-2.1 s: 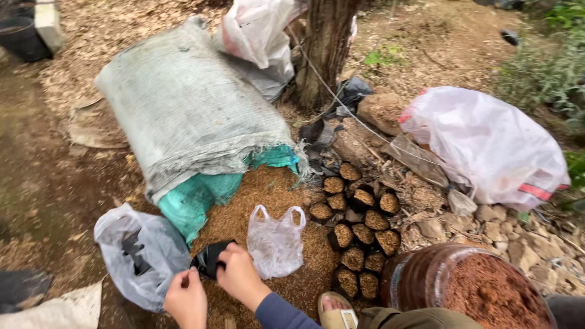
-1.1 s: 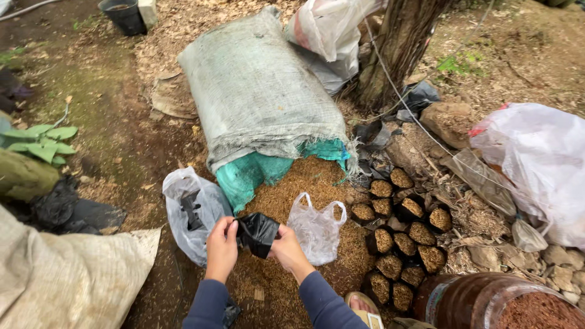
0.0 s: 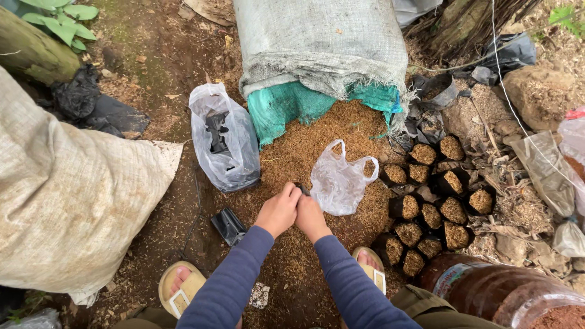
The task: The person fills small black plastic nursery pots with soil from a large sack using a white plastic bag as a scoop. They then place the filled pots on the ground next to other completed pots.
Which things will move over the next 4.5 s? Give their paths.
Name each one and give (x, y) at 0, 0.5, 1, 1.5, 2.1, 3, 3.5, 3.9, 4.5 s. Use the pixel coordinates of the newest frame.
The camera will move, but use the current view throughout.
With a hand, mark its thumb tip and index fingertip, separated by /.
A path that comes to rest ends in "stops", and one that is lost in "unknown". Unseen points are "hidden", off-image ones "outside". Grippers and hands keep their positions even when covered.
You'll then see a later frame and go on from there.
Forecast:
black plastic nursery pot: (303, 191) (281, 192) (277, 183) (286, 179) (304, 172) (297, 173) (295, 182) (292, 172) (305, 170)
white plastic bag: (339, 182) (338, 183) (302, 155) (323, 169) (327, 156) (344, 168) (330, 185) (329, 185) (334, 158)
left hand: (295, 206)/(296, 193) (274, 193)/(274, 186) (269, 189)/(267, 175) (276, 183)/(277, 169) (295, 178)/(295, 165) (287, 181)/(283, 165) (285, 185)/(289, 170) (288, 180)/(281, 167) (297, 179)/(294, 161)
right hand: (292, 204)/(295, 200) (330, 188)/(343, 173) (295, 173)/(294, 148) (313, 183)/(311, 164) (326, 163)/(320, 152) (347, 182)/(341, 164) (314, 201)/(314, 177) (317, 200)/(316, 181) (332, 166)/(328, 154)

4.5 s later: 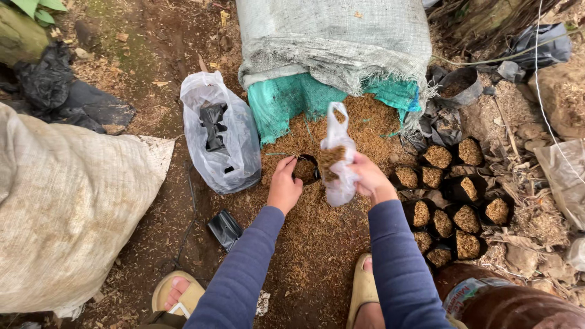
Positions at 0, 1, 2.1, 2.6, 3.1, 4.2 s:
black plastic nursery pot: (305, 169) (295, 168) (301, 176) (292, 171) stops
white plastic bag: (338, 159) (371, 177) (371, 177) (371, 177) (346, 183) (318, 154)
left hand: (296, 179)/(294, 159) (287, 180)/(282, 160) (284, 145)/(275, 140) (288, 175)/(277, 169) stops
right hand: (336, 168)/(331, 153) (306, 175)/(319, 174) (310, 167)/(314, 169) (303, 167)/(309, 161) (332, 186)/(339, 176) (312, 172)/(308, 160)

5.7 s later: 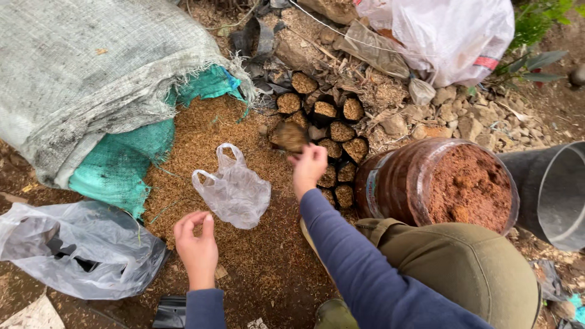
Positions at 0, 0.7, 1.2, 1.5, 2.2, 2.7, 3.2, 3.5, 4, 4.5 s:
black plastic nursery pot: (290, 137) (343, 166) stops
white plastic bag: (235, 192) (235, 192) (237, 186) (248, 181) (248, 186) stops
black plastic nursery pot: hidden hidden hidden hidden hidden hidden hidden (149, 239) (146, 227) (153, 246)
stack of flat black nursery bags: (171, 313) (171, 313) (171, 313) (192, 308) (190, 313) (187, 319) outside outside outside outside
left hand: (210, 217)/(207, 217) (209, 247)/(209, 243) (173, 254)/(165, 248) (175, 295)/(164, 286) (189, 291)/(177, 283) (194, 274)/(188, 270) (128, 257)/(123, 262) (150, 279)/(126, 294) (134, 292)/(105, 317) (142, 269)/(137, 275)
right hand: (307, 145)/(306, 148) (353, 164)/(350, 175) (233, 209)/(228, 194) (238, 199)/(237, 185) (226, 265)/(219, 256) (214, 309)/(189, 274) (152, 269)/(154, 261) (151, 235)/(154, 235) (157, 216)/(159, 215) (156, 220)/(150, 221)

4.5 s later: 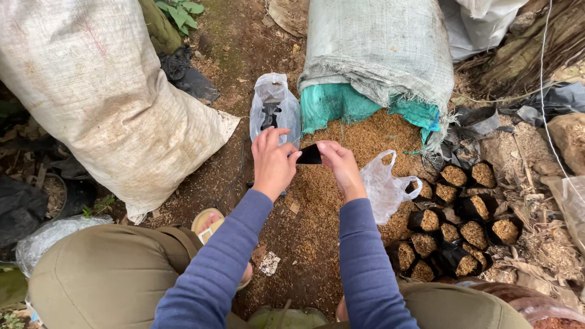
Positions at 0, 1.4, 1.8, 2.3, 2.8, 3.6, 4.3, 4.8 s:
black plastic nursery pot: (309, 154) (304, 148) (316, 119) (307, 134) (305, 156) (307, 166) (292, 176) (291, 183)
left hand: (298, 155)/(293, 155) (299, 145)/(299, 148) (306, 140)/(299, 137) (298, 139)/(297, 138) (289, 158)/(281, 156) (295, 171)/(292, 161) (285, 185)/(281, 164) (293, 173)/(293, 161)
right hand: (323, 147)/(318, 145) (304, 153)/(311, 153) (315, 138)/(325, 138) (322, 137)/(326, 138) (318, 152)/(324, 156) (317, 162)/(319, 155) (302, 180)/(303, 172) (304, 186)/(307, 178)

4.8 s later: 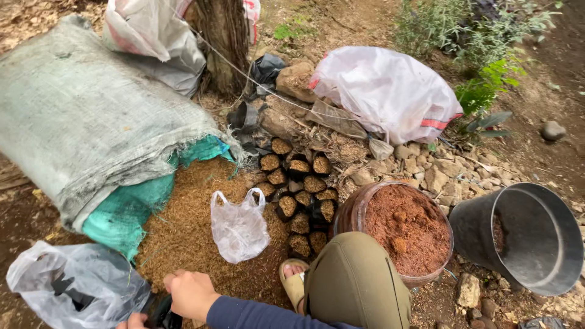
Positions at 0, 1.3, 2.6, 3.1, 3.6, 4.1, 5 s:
white plastic bag: (239, 228) (239, 228) (227, 230) (225, 229) (227, 231) (232, 231) (191, 239)
black plastic nursery pot: (163, 313) (172, 312) (178, 286) (182, 273) (183, 269) (186, 266) (190, 261)
left hand: (156, 302)/(143, 294) (168, 309)/(164, 312) (167, 299)/(162, 287) (173, 285)/(168, 273) (176, 283)/(168, 272) (181, 279)/(172, 267) (192, 272)/(177, 262)
right hand: (175, 301)/(171, 292) (172, 320)/(176, 317) (218, 238)/(223, 214) (221, 249)/(213, 218) (219, 248)/(214, 226) (226, 239)/(223, 226) (193, 251)/(183, 242)

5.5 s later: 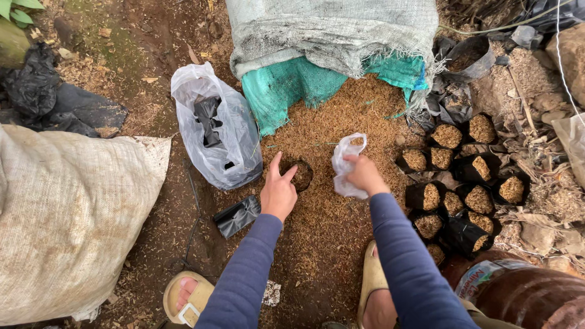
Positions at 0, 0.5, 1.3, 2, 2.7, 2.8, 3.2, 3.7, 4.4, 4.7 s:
white plastic bag: (349, 166) (327, 172) (333, 180) (325, 155) (337, 182) (337, 182) (337, 182) (337, 182) (326, 182) (342, 177)
left hand: (289, 184)/(297, 166) (285, 182)/(286, 167) (281, 182)/(282, 167) (295, 169)/(296, 149) (284, 178)/(276, 174) (284, 179)/(277, 184) (288, 174)/(281, 180) (290, 172)/(277, 165) (282, 173)/(277, 166) (288, 167)/(284, 165)
right hand: (343, 178)/(343, 158) (316, 191)/(313, 170) (322, 182)/(326, 170) (320, 168)/(314, 153) (309, 178)/(317, 173) (309, 176)/(315, 174) (310, 166)/(316, 168) (320, 160)/(319, 161) (312, 185)/(311, 173) (335, 175)/(336, 168)

